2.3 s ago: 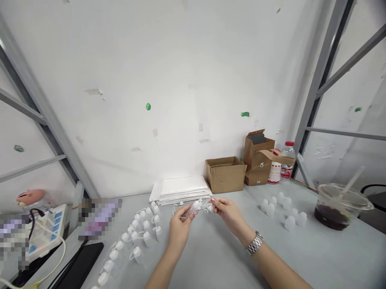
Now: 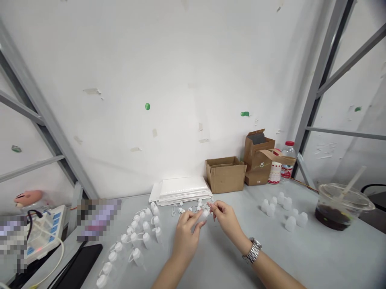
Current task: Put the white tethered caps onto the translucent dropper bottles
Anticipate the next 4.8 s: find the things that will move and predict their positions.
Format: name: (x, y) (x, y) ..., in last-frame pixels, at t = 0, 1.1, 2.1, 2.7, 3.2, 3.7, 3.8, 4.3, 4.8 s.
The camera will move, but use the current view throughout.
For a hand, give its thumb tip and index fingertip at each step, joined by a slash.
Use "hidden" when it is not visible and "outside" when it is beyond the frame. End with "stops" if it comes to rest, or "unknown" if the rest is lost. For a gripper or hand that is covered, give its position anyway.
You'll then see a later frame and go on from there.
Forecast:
translucent dropper bottle: (201, 218) (201, 217) (197, 215) (200, 219) (202, 218) (199, 212) (199, 212) (197, 211) (185, 193)
white tethered cap: (206, 213) (206, 212) (203, 209) (206, 212) (207, 212) (201, 205) (201, 205) (200, 204) (180, 195)
left hand: (200, 221)/(204, 210) (203, 218)/(203, 208) (199, 216)/(199, 207) (206, 219)/(204, 214) (206, 218)/(206, 214) (202, 213)/(201, 208) (202, 213)/(201, 208) (200, 213)/(199, 208) (205, 226)/(205, 214)
right hand: (208, 203)/(212, 214) (210, 202)/(211, 211) (211, 205)/(210, 210) (213, 204)/(212, 209) (211, 201)/(212, 210) (209, 201)/(207, 206) (208, 203)/(207, 206) (205, 206)/(204, 202) (179, 195)/(180, 195)

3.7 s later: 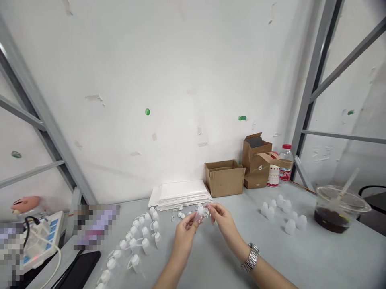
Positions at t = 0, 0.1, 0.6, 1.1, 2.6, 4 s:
translucent dropper bottle: (198, 216) (198, 216) (196, 215) (183, 198) (166, 218) (166, 218)
translucent dropper bottle: (290, 226) (290, 226) (290, 226) (290, 226) (290, 226) (217, 206)
white tethered cap: (201, 210) (201, 210) (200, 208) (178, 199) (165, 214) (165, 214)
left hand: (201, 217)/(201, 212) (202, 217)/(201, 212) (200, 217)/(198, 212) (205, 230)/(205, 218) (187, 220)/(190, 213) (201, 212)/(204, 213)
right hand: (209, 205)/(206, 210) (207, 207)/(206, 210) (204, 210)/(204, 206) (179, 199)/(179, 199) (307, 238)/(311, 235) (213, 202)/(216, 205)

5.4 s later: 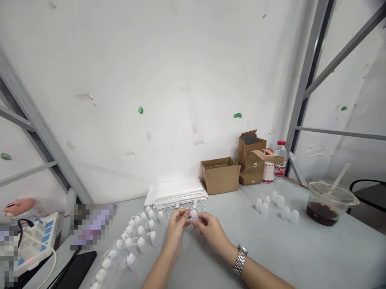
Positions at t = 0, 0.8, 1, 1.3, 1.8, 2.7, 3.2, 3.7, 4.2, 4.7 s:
left hand: (190, 211)/(189, 212) (191, 209)/(194, 207) (190, 210)/(196, 209) (191, 211)/(195, 209) (190, 208)/(198, 209) (188, 208)/(195, 206) (189, 211)/(193, 206) (187, 207)/(192, 205) (191, 211)/(195, 208) (192, 212)/(196, 207)

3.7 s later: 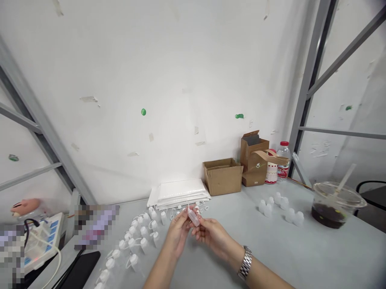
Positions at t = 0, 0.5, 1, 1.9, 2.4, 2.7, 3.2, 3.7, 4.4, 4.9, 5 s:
translucent dropper bottle: (194, 218) (198, 221) (198, 220) (214, 198) (210, 203) (206, 209) (196, 218) (195, 221) (197, 223) (196, 220) (196, 219)
white tethered cap: (189, 210) (194, 214) (193, 213) (212, 191) (209, 196) (204, 202) (191, 212) (189, 213) (192, 216) stops
left hand: (189, 208)/(194, 206) (194, 212)/(197, 209) (195, 213)/(198, 209) (187, 209)/(186, 206) (182, 227)/(192, 223) (184, 224)/(192, 222) (184, 210)/(182, 204) (187, 212)/(186, 209) (191, 214)/(190, 211) stops
right hand: (198, 215)/(192, 226) (198, 217)/(195, 228) (199, 218)/(195, 227) (214, 199)/(211, 202) (211, 203)/(207, 205) (206, 207)/(202, 209) (193, 222)/(197, 223) (195, 227)/(197, 228) (200, 227)/(199, 232) (197, 217)/(198, 222) (198, 217)/(200, 222)

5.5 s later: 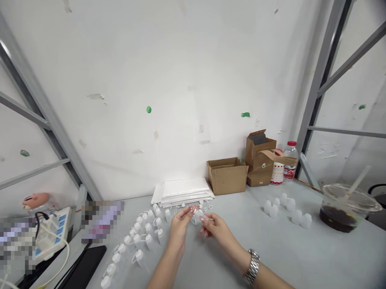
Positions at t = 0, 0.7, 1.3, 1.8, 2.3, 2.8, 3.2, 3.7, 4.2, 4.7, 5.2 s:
translucent dropper bottle: (202, 218) (200, 219) (203, 218) (205, 211) (207, 210) (201, 216) (200, 217) (200, 218) (200, 220) (224, 196) (230, 193)
white tethered cap: (198, 213) (196, 213) (198, 209) (201, 206) (202, 204) (195, 212) (194, 213) (196, 215) (196, 217) (224, 192) (229, 189)
left hand: (195, 208)/(196, 207) (194, 209)/(195, 207) (199, 212)/(200, 208) (198, 213)/(197, 216) (190, 206)/(189, 204) (186, 207)/(185, 200) (187, 207)/(185, 202) (190, 207)/(188, 205) (192, 208)/(191, 207) (197, 215)/(198, 212) (191, 215)/(192, 212)
right hand: (202, 216)/(202, 221) (202, 215)/(200, 224) (205, 215)/(204, 226) (208, 209)/(206, 221) (210, 206)/(206, 219) (205, 211)/(203, 225) (204, 212)/(204, 226) (205, 214)/(208, 227) (203, 217)/(205, 228) (221, 199)/(222, 201) (237, 196)/(239, 191)

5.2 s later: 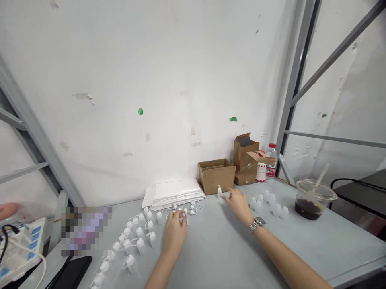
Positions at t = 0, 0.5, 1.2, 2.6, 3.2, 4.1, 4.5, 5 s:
translucent dropper bottle: (253, 203) (234, 209) (205, 217) (200, 219) stops
white tethered cap: (183, 214) (181, 214) (183, 214) (192, 215) (192, 215) stops
left hand: (184, 215)/(185, 212) (184, 214)/(184, 213) (186, 212)/(184, 214) (192, 213)/(194, 210) (192, 213)/(190, 206) (193, 212)/(195, 208) (191, 210)/(194, 208) (193, 212)/(195, 209)
right hand: (226, 194)/(228, 190) (251, 196)/(254, 199) (202, 221)/(204, 223) (197, 222)/(195, 221) (196, 221)/(196, 226) (200, 218)/(196, 218) (192, 220)/(193, 226) (195, 220)/(198, 226)

